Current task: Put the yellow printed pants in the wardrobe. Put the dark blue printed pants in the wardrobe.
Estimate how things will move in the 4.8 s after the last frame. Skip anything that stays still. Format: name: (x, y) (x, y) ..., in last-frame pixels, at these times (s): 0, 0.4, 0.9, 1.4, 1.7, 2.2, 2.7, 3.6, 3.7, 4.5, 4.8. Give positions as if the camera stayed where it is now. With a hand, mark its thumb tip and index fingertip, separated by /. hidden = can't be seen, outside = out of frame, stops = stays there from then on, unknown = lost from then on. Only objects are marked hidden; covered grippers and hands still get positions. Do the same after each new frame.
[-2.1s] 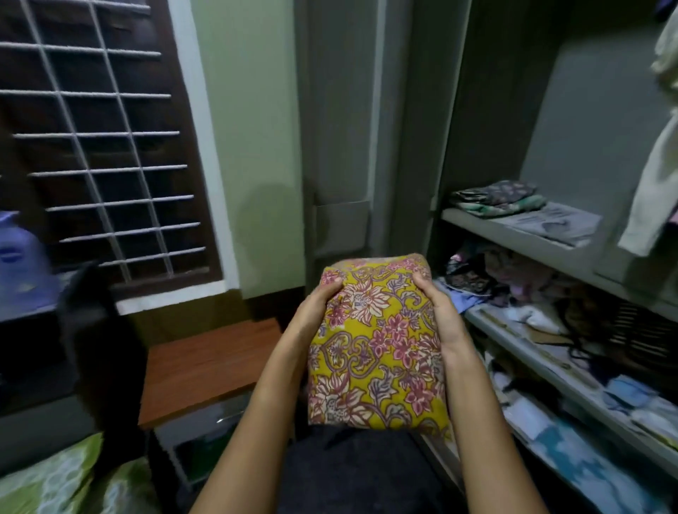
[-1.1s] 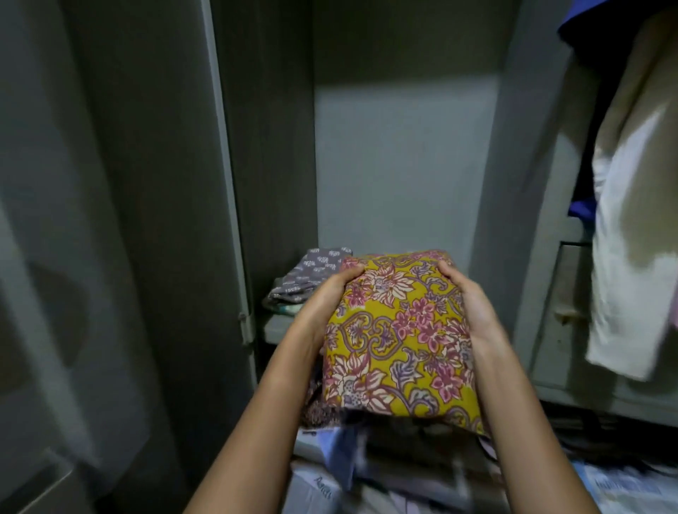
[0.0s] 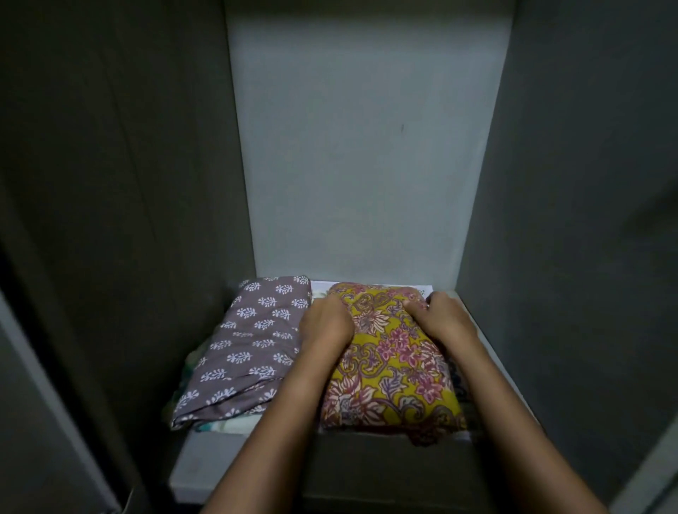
yellow floral printed pants: (388, 358) (387, 359) (386, 354) (370, 354) stops
left hand: (339, 310)/(332, 306) (373, 324)/(359, 307) (377, 324)/(367, 324) (451, 446)/(437, 417) outside unknown
right hand: (405, 303)/(423, 306) (377, 313)/(376, 305) (389, 316)/(385, 305) (481, 467)/(463, 433) outside unknown

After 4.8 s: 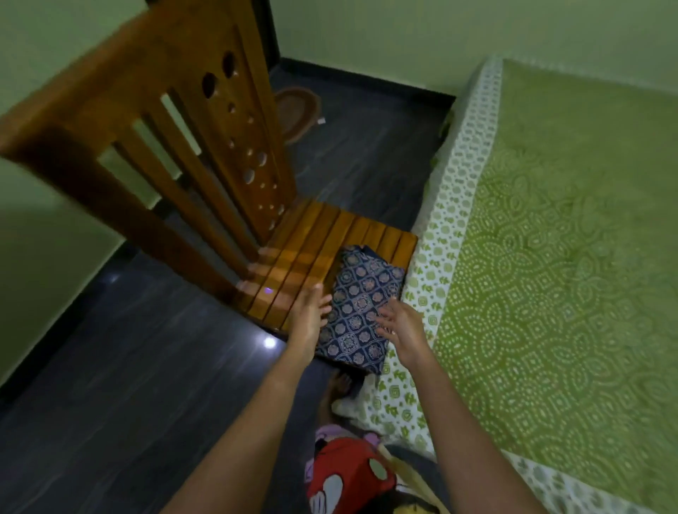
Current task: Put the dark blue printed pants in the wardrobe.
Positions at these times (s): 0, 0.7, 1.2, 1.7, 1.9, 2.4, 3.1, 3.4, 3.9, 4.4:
dark blue printed pants: (360, 309) (363, 303) (349, 314) (381, 291) (454, 300) outside hidden hidden hidden hidden
left hand: (317, 286)/(323, 285) (342, 299)/(330, 298) (338, 299)/(331, 303) (384, 263)/(384, 251) (466, 270)/(467, 250) outside unknown
right hand: (392, 300)/(386, 300) (377, 314)/(392, 313) (364, 305)/(377, 320) (417, 274)/(441, 289) (508, 294)/(532, 317) outside unknown

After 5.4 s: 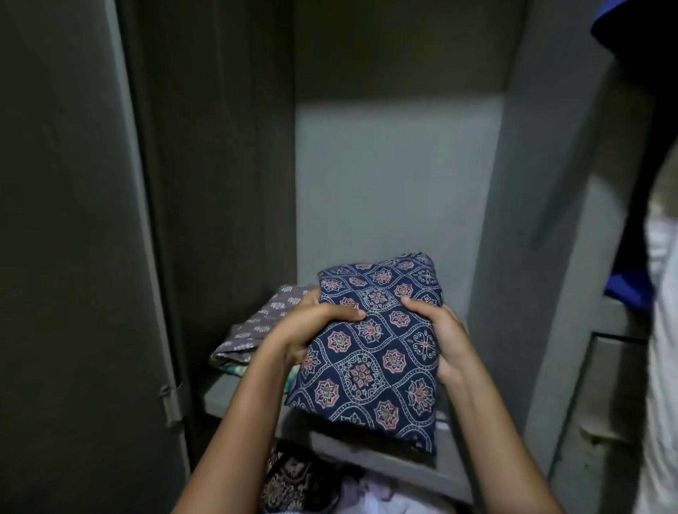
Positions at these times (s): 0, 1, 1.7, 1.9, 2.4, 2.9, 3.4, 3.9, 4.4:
dark blue printed pants: (371, 348) (381, 344) (384, 354) (378, 336) (382, 331) (379, 334) (371, 324) (373, 351) (373, 351)
left hand: (368, 321)/(346, 295) (382, 286)/(376, 265) (359, 282)/(354, 285) (361, 283)/(355, 293) (350, 299)/(355, 283) (367, 303)/(363, 287) (363, 339)/(357, 317) (328, 409)/(352, 406) outside
right hand: (394, 304)/(398, 295) (399, 281)/(404, 271) (382, 301)/(382, 296) (373, 292)/(371, 283) (365, 299)/(365, 288) (378, 307)/(380, 290) (373, 342)/(383, 321) (359, 426)/(365, 407) outside

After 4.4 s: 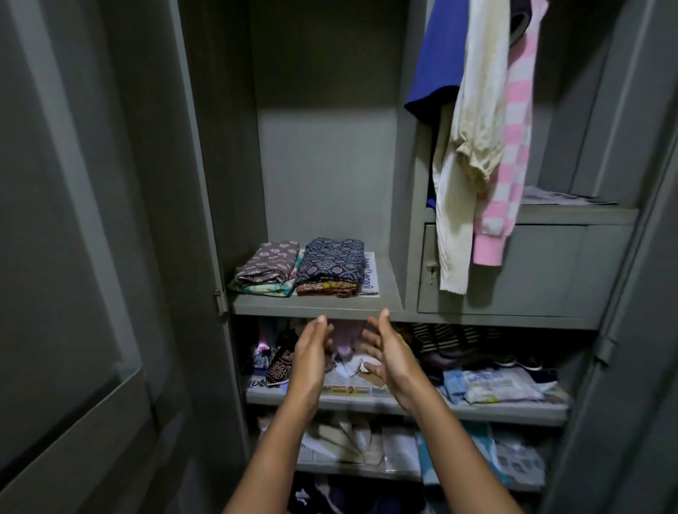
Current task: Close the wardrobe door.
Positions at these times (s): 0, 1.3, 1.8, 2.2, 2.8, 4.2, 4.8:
mirrored wardrobe door: (101, 276) (101, 276) (56, 256) (93, 277) (221, 247) (279, 230) (303, 275)
left hand: (323, 318)/(335, 315) outside outside (37, 451)/outside (432, 325)/(395, 308) (454, 277)/(430, 270) (539, 330)/(544, 327)
right hand: (381, 309)/(365, 315) (43, 454)/(11, 460) outside (130, 462)/(102, 462) (402, 373)/(387, 387) (440, 303)/(434, 308) (614, 374)/(586, 363)

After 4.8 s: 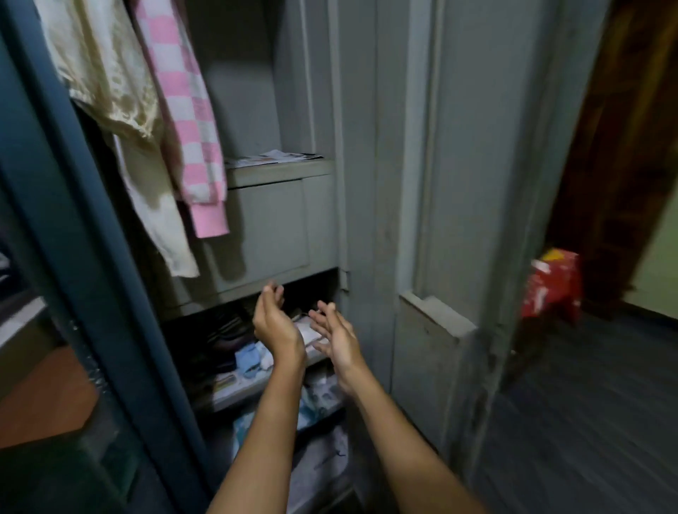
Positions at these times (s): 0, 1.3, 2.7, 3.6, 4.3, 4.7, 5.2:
teal metal wardrobe door with wheel handle: (450, 244) (403, 266) (272, 239) (262, 253) (267, 254) stops
left hand: (267, 291)/(277, 285) (475, 394)/(440, 328) (155, 306)/(120, 272) (153, 295)/(121, 263) (178, 289)/(130, 262) stops
right hand: (330, 307)/(316, 304) (470, 413)/(456, 415) (190, 324)/(211, 305) (185, 315)/(203, 298) (194, 315)/(196, 301) (195, 329)/(194, 307) (199, 336)/(194, 314)

